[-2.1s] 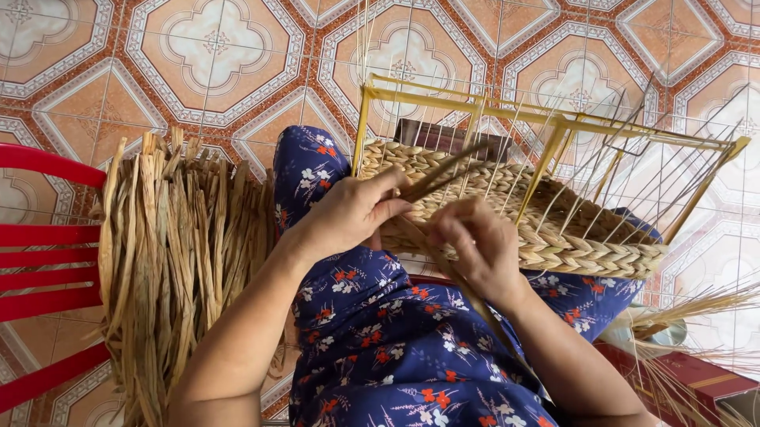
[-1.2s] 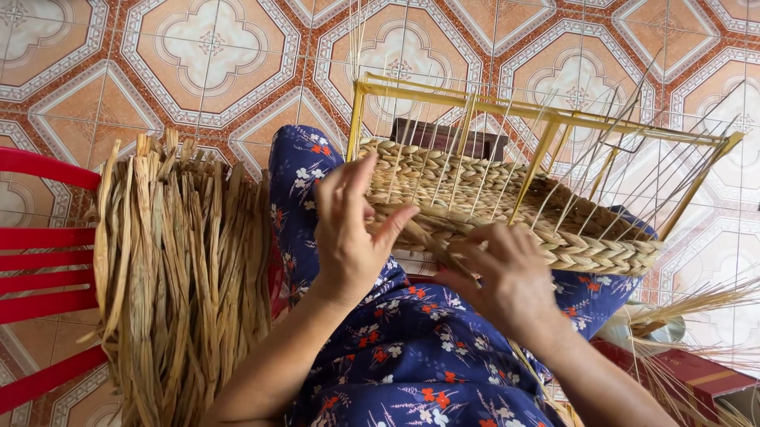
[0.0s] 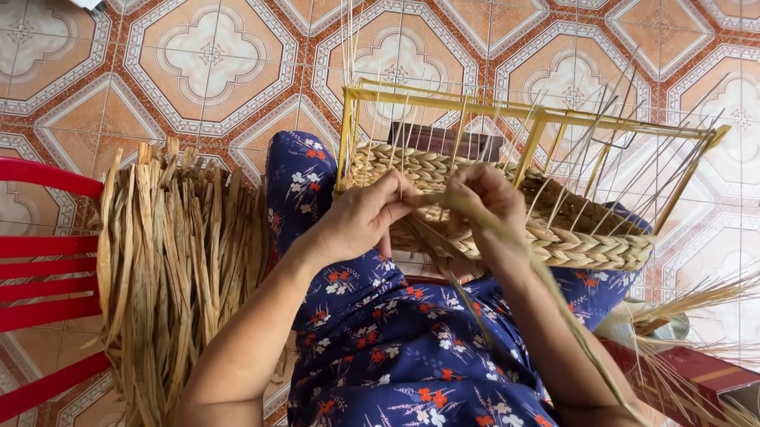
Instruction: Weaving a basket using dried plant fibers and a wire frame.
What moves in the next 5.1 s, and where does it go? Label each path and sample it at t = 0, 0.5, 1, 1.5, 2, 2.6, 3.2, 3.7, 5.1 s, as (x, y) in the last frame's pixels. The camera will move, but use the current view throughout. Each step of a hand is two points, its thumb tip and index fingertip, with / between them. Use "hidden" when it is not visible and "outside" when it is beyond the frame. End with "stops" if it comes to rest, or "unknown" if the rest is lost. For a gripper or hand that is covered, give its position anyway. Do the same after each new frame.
woven basket with yellow wire frame: (505, 190) (504, 193) (501, 191) (500, 193) (499, 192) (496, 190) (494, 190) (492, 192) (488, 193)
long dried fiber strand: (540, 270) (496, 234) (544, 254) (514, 187) (490, 299) (498, 290) (528, 220) (550, 254) (553, 222)
left hand: (411, 207)/(408, 204) (423, 212)/(427, 208) (433, 207)/(428, 185) (447, 212)/(433, 207) (443, 208)/(442, 204) (436, 198)/(438, 187) (466, 226)/(464, 213) (448, 209)/(446, 200) (466, 220)/(464, 213)
right hand: (456, 191)/(450, 183) (492, 239)/(500, 210) (432, 279)/(451, 242) (476, 228)/(474, 212) (463, 234)/(471, 212) (486, 232)/(485, 221) (506, 226)/(507, 213) (497, 196)/(494, 199) (542, 205)/(524, 199)

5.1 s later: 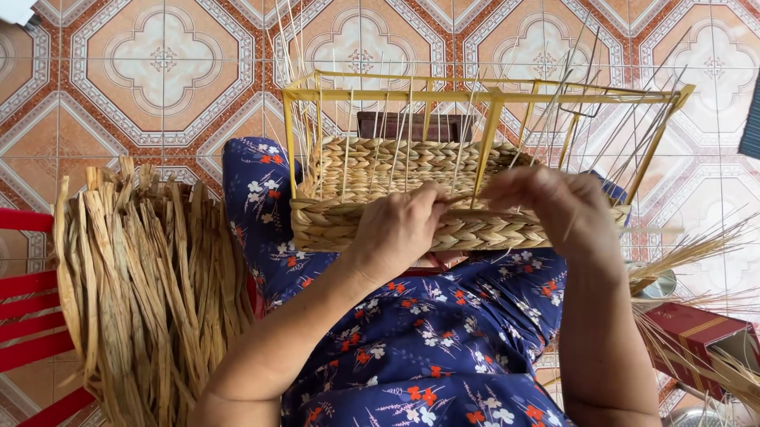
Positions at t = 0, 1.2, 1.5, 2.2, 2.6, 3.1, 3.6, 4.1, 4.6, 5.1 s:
long dried fiber strand: (522, 202) (500, 271) (500, 271) (500, 271) (500, 271) (524, 278) (523, 277) (489, 250) (479, 190) (449, 125)
flat brown dried fiber strand: hidden hidden (163, 268) (297, 251) (508, 273) (507, 274) (506, 275) (571, 258) (574, 275) (501, 252)
left hand: (440, 207)/(436, 200) (226, 182)/(233, 169) (178, 268)/(169, 275) (297, 259)/(317, 261) (437, 271)/(440, 258) (444, 205)/(442, 192) (424, 229)/(420, 223) (440, 201)/(432, 191) (454, 228)/(441, 229) (450, 195)/(449, 204)
right hand: (511, 185)/(493, 181) (640, 191)/(639, 184) (635, 198)/(607, 185) (647, 218)/(667, 203) (603, 253)/(581, 250) (586, 237)/(588, 229) (446, 215)/(449, 195) (457, 253)/(475, 233) (471, 206)/(495, 180) (486, 176)/(492, 137)

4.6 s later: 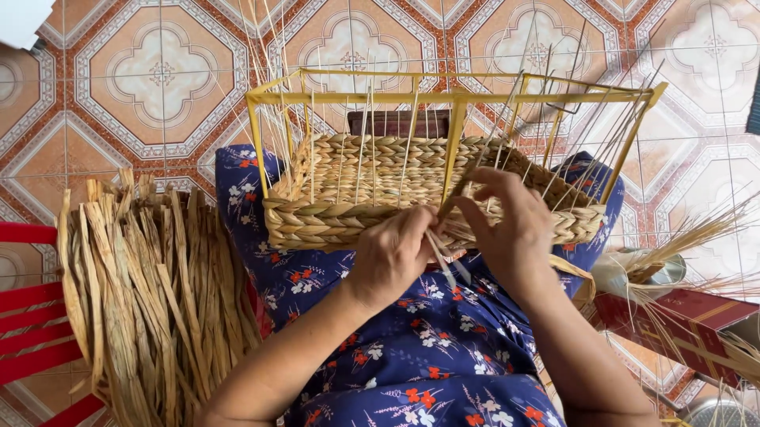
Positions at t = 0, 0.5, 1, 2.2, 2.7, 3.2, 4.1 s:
long dried fiber strand: (465, 184) (435, 120) (479, 113) hidden hidden hidden hidden
flat brown dried fiber strand: (564, 266) (493, 246) (491, 246) (583, 229) (554, 211) (559, 185) (521, 253)
left hand: (441, 224)/(428, 226) (439, 191)/(439, 199) (436, 199)/(438, 201) (440, 202)/(449, 198) (454, 209)/(460, 201) (446, 218)/(446, 203) (468, 194)/(466, 197)
right hand: (457, 200)/(479, 173) (474, 169)/(478, 129) (520, 129)/(508, 136) (479, 242)/(504, 219) (501, 235)/(508, 220) (485, 193)/(484, 176) (497, 252)/(507, 231)

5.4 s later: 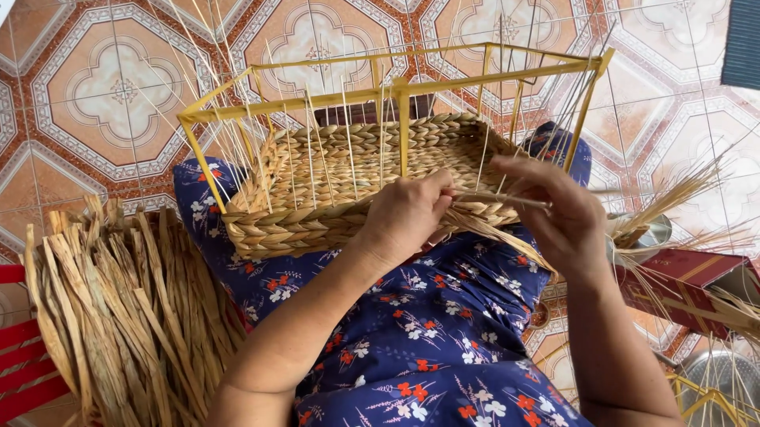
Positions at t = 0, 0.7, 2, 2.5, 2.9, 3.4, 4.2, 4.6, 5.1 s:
flat brown dried fiber strand: (511, 240) (526, 223) (567, 196) (535, 216) (528, 200) (510, 209) (516, 227) (519, 237) (520, 233)
left hand: (451, 197)/(446, 194) (443, 182)/(450, 189) (447, 193)/(451, 185) (474, 190)/(479, 183) (458, 204)/(459, 180) (470, 203)/(472, 195) (472, 192)/(467, 187) (476, 177)/(473, 180) (479, 180)/(485, 177)
right hand: (513, 200)/(506, 184) (500, 208)/(507, 195) (525, 176)/(516, 182) (526, 216)/(530, 198) (517, 241)/(530, 213) (508, 192)/(507, 177) (493, 200)/(495, 181) (523, 198)/(518, 175) (550, 189)/(550, 187)

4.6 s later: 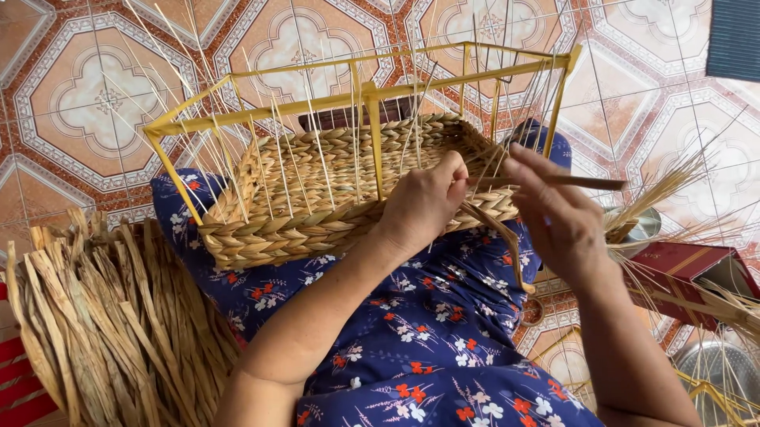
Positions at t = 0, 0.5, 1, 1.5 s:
woven basket with yellow wire frame: (360, 167) (365, 165) (375, 167) (375, 167)
left hand: (462, 177)/(459, 180) (465, 180)/(471, 177) (106, 307)/(88, 314) (45, 344)/(69, 346)
right hand: (508, 196)/(501, 174) (537, 186)/(536, 184) (618, 181)/(613, 165) (594, 182)/(587, 174)

